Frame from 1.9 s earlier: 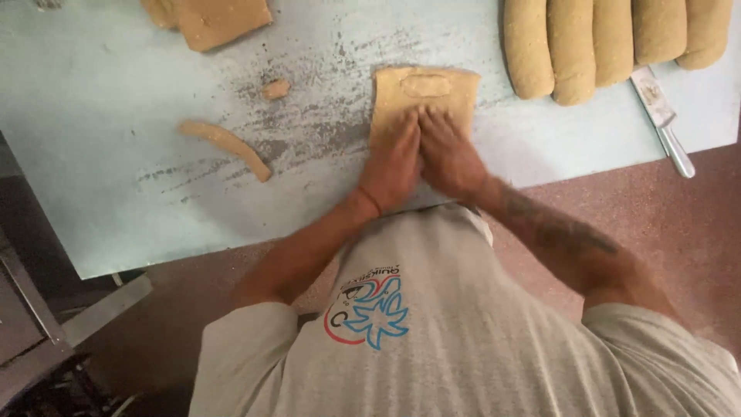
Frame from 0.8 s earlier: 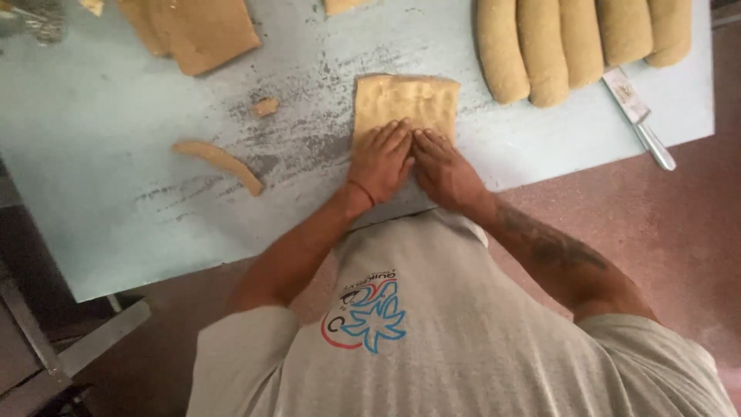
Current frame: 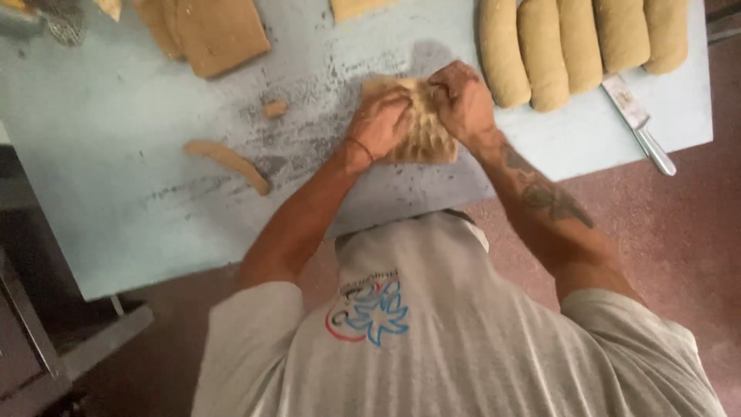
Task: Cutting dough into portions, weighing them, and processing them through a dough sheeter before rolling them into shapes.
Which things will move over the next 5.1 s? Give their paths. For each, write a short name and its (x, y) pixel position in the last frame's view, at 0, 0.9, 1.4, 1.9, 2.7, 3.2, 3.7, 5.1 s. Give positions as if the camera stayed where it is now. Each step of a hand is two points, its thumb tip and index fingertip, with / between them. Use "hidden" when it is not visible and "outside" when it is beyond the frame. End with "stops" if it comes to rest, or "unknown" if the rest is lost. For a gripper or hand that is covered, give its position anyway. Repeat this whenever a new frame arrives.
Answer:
tan dough portion: (413, 120) (407, 130) (412, 125) (412, 132) (410, 135) (408, 157) (410, 136) (412, 177)
left hand: (411, 112)/(410, 104) (421, 116)/(416, 73) (417, 108)/(415, 67) (414, 144)/(411, 103) (413, 144)/(410, 107) (402, 179)/(402, 131) (412, 140)/(417, 96) (405, 195)/(406, 153)
right hand: (442, 100)/(439, 93) (418, 112)/(417, 83) (419, 98)/(419, 68) (414, 136)/(415, 109) (409, 139)/(417, 107) (421, 166)/(423, 129) (402, 144)/(415, 94) (437, 194)/(441, 153)

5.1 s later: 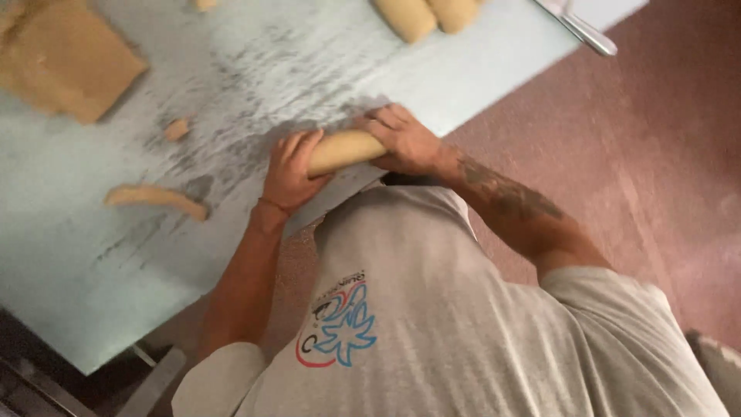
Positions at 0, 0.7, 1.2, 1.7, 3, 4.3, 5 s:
tan dough portion: (345, 151) (469, 50) stops
tan dough portion: hidden outside outside outside (290, 149) (280, 137) (295, 131)
metal knife with silver handle: (567, 19) (563, 27) outside outside hidden hidden hidden
small dough scrap: (177, 130) (177, 130) (177, 130) (177, 130) (271, 121) (258, 115) (258, 115)
left hand: (340, 172)/(325, 128) (379, 86)/(363, 59) outside outside (268, 117)/(263, 117) (309, 176)/(299, 150) (308, 147)/(296, 122)
right hand: (372, 159)/(356, 116) (595, 63)/(591, 34) outside outside (287, 115)/(276, 111) (325, 146)/(308, 134) (324, 132)/(330, 124)

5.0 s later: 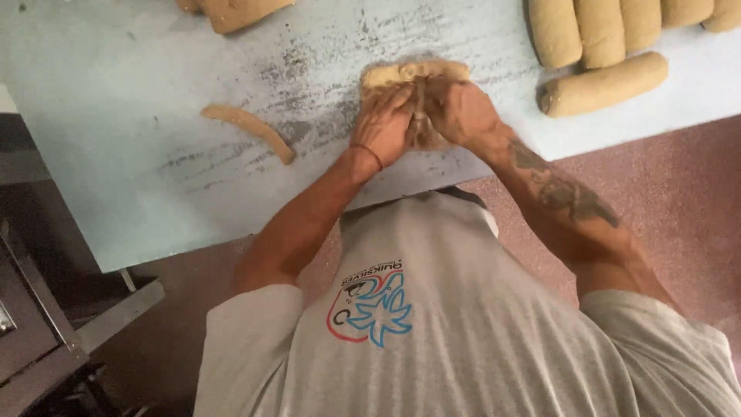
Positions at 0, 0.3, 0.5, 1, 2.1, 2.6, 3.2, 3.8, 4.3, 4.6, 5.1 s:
tan dough portion: (416, 103) (415, 107) (404, 104) (414, 114) (414, 109) (413, 116) (413, 122) (417, 134) (418, 109) (416, 122) (416, 116)
left hand: (420, 123)/(419, 96) (409, 146)/(412, 110) (405, 137)/(403, 108) (402, 113)/(411, 84) (418, 89)/(408, 44) (416, 122)/(413, 87) (418, 128)/(414, 103) (407, 162)/(409, 117) (419, 107)/(415, 70) (355, 136)/(372, 96) (363, 110)/(381, 89)
right hand: (434, 115)/(441, 109) (423, 150)/(416, 119) (426, 136)/(422, 123) (427, 100)/(419, 85) (419, 88)/(418, 53) (416, 117)/(414, 81) (416, 129)/(412, 97) (428, 153)/(422, 123) unknown

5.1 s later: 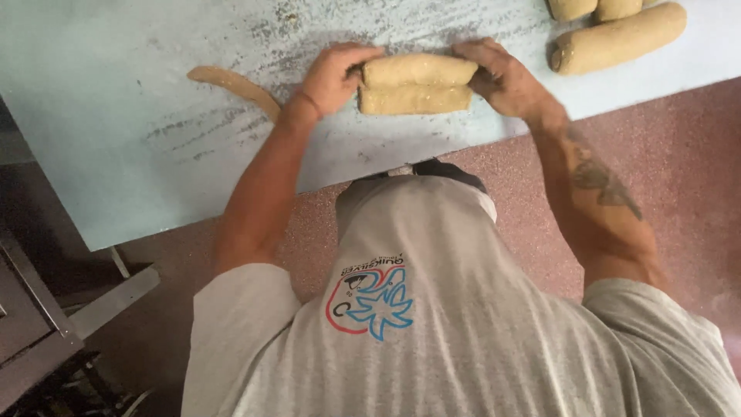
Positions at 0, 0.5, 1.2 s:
left hand: (361, 72)/(379, 49) (415, 81)/(420, 25) (417, 81)/(426, 29)

